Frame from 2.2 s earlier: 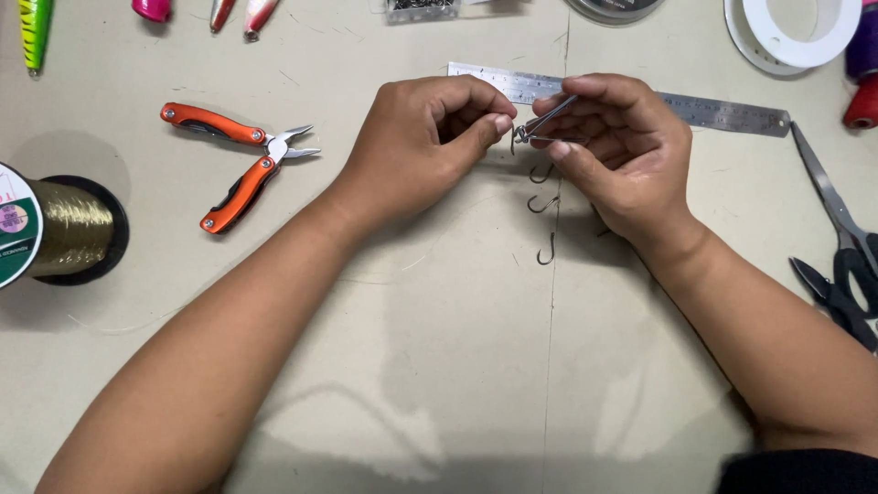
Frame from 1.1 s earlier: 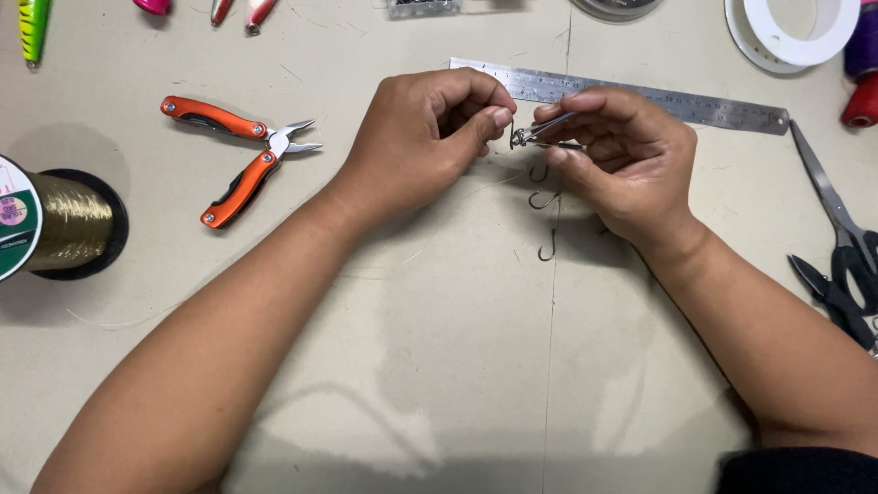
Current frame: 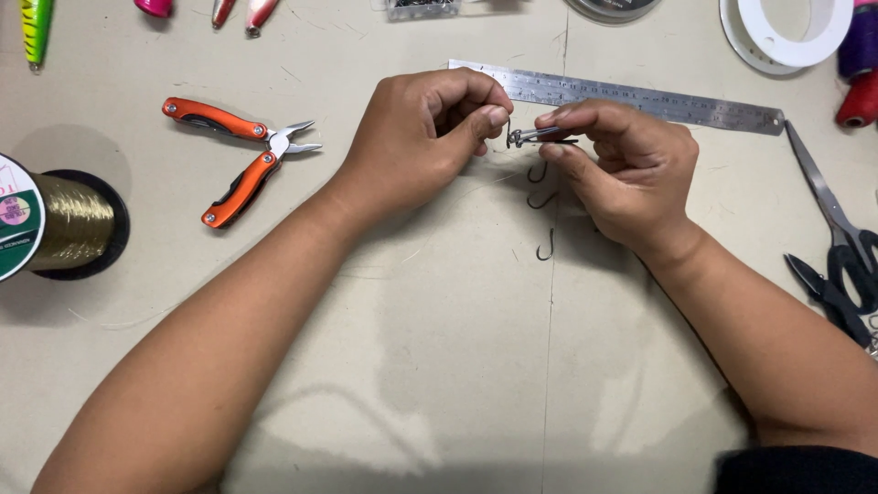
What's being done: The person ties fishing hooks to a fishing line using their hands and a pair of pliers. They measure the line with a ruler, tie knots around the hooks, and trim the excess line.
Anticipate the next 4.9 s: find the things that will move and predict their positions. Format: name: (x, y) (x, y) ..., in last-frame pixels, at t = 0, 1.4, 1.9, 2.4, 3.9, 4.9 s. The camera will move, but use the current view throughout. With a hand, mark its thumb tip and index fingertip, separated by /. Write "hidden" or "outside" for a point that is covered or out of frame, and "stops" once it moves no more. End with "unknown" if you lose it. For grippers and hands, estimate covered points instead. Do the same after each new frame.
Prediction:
metal nail clippers: (542, 136) (781, 233) stops
fishing line with tied hooks: (540, 189) (564, 216) (565, 223) (578, 215) (638, 145) (630, 161)
left hand: (502, 113)/(504, 123) (538, 106)/(533, 104) (536, 105)/(527, 94) (523, 97)/(524, 97) (481, 39)/(466, 62) (460, 22)/(441, 51)
right hand: (547, 146)/(562, 127) (611, 229)/(616, 223) (595, 248)/(602, 217) (638, 197)/(636, 190) (718, 147)/(709, 150) (715, 176)/(701, 175)

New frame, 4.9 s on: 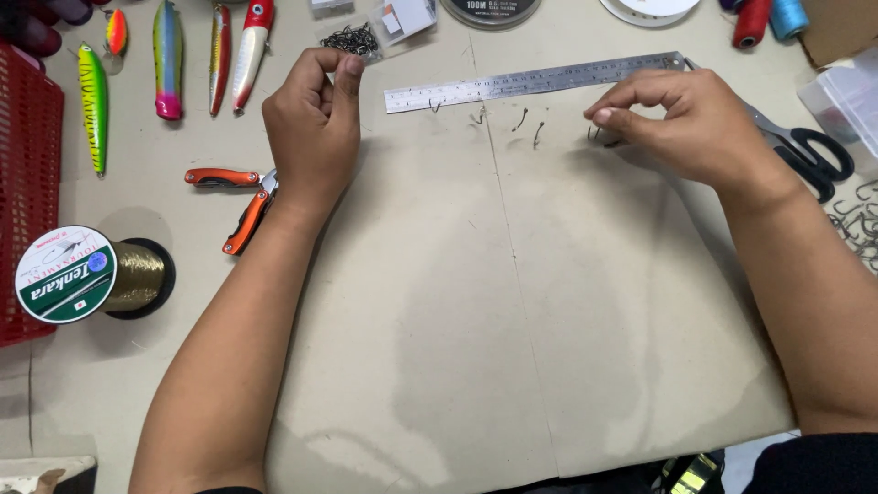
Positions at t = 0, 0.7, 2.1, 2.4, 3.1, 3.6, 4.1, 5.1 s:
fishing line with tied hooks: (519, 121) (502, 108) (505, 110) (510, 111) (509, 138) (511, 111) (517, 103) (524, 103)
left hand: (354, 59)/(354, 83) (352, 61)/(355, 84) (368, 67)/(366, 93) (361, 66)/(362, 90) (350, 63)/(347, 94) (350, 65)/(348, 96) (351, 66)/(349, 94) (363, 78)/(361, 111)
right hand: (595, 114)/(587, 117) (612, 80)/(605, 82) (614, 68)/(609, 73) (606, 83)/(599, 88) (612, 115)/(613, 85) (604, 89)/(601, 93) (615, 76)/(619, 82) (633, 85)/(636, 94)

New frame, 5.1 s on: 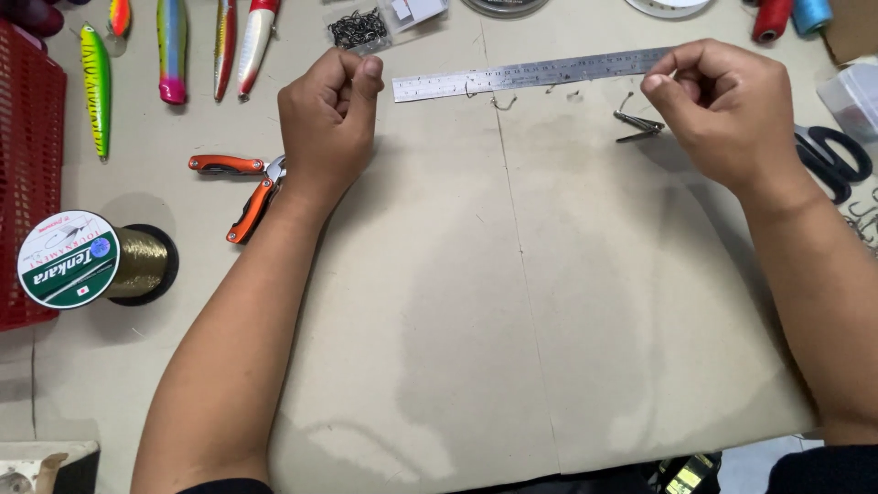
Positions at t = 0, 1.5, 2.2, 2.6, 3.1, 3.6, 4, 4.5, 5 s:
fishing line with tied hooks: (539, 93) (539, 117) (541, 139) (520, 134) (490, 154) (529, 145) (525, 104) (515, 132) (529, 80)
left hand: (374, 63)/(371, 98) (370, 65)/(372, 90) (375, 69)/(371, 98) (391, 76)/(385, 106) (376, 67)/(374, 97) (409, 94)/(397, 117) (383, 68)/(378, 93) (405, 92)/(393, 109) (400, 73)/(395, 92)
right hand: (651, 77)/(654, 86) (646, 100)/(647, 107) (632, 127)/(633, 133) (591, 112)/(590, 107) (457, 116)/(455, 126) (518, 131)/(502, 117) (513, 58)/(492, 40) (512, 89)/(490, 71) (555, 27)/(535, 5)

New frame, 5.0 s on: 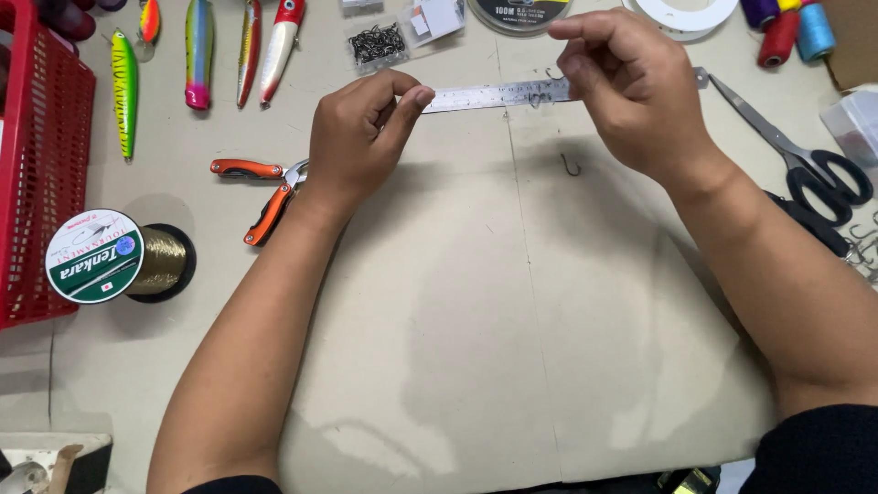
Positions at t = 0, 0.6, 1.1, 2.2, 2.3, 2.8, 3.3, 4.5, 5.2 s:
fishing line with tied hooks: (546, 102) (525, 162) (520, 147) (518, 147) (518, 146) (520, 147) (519, 148) (531, 237) (540, 209)
left hand: (422, 91)/(416, 108) (417, 103)/(412, 109) (399, 92)/(408, 93) (397, 98)/(400, 100) (397, 98)/(403, 100) (398, 97)/(401, 99) (396, 98)/(399, 96) (534, 154)/(532, 174) (496, 114)/(500, 129)
right hand: (572, 53)/(554, 32) (542, 104)/(527, 99) (530, 84)/(513, 82) (527, 87)/(509, 81) (525, 86)/(509, 83) (527, 87)/(509, 83) (524, 86)/(510, 83) (518, 181)/(498, 136) (520, 131)/(509, 139)

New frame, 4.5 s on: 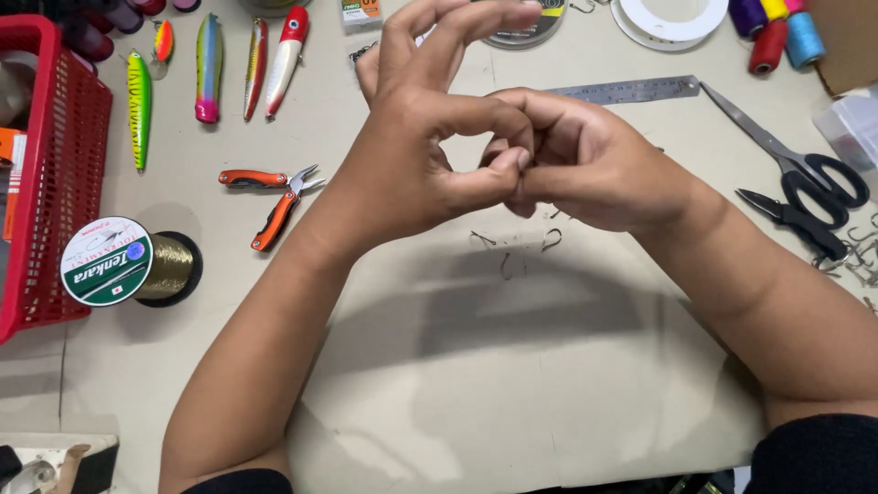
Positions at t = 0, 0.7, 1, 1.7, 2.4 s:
fishing line with tied hooks: (517, 236) (527, 210) stops
left hand: (517, 156)/(515, 175) (482, 120)/(486, 133) (482, 135)/(494, 106) (479, 139)/(473, 148) (471, 142)/(459, 156)
right hand: (504, 182)/(484, 140) (508, 137)/(498, 144) (504, 141)/(501, 152) (495, 149)/(495, 159) (491, 153)/(490, 157)

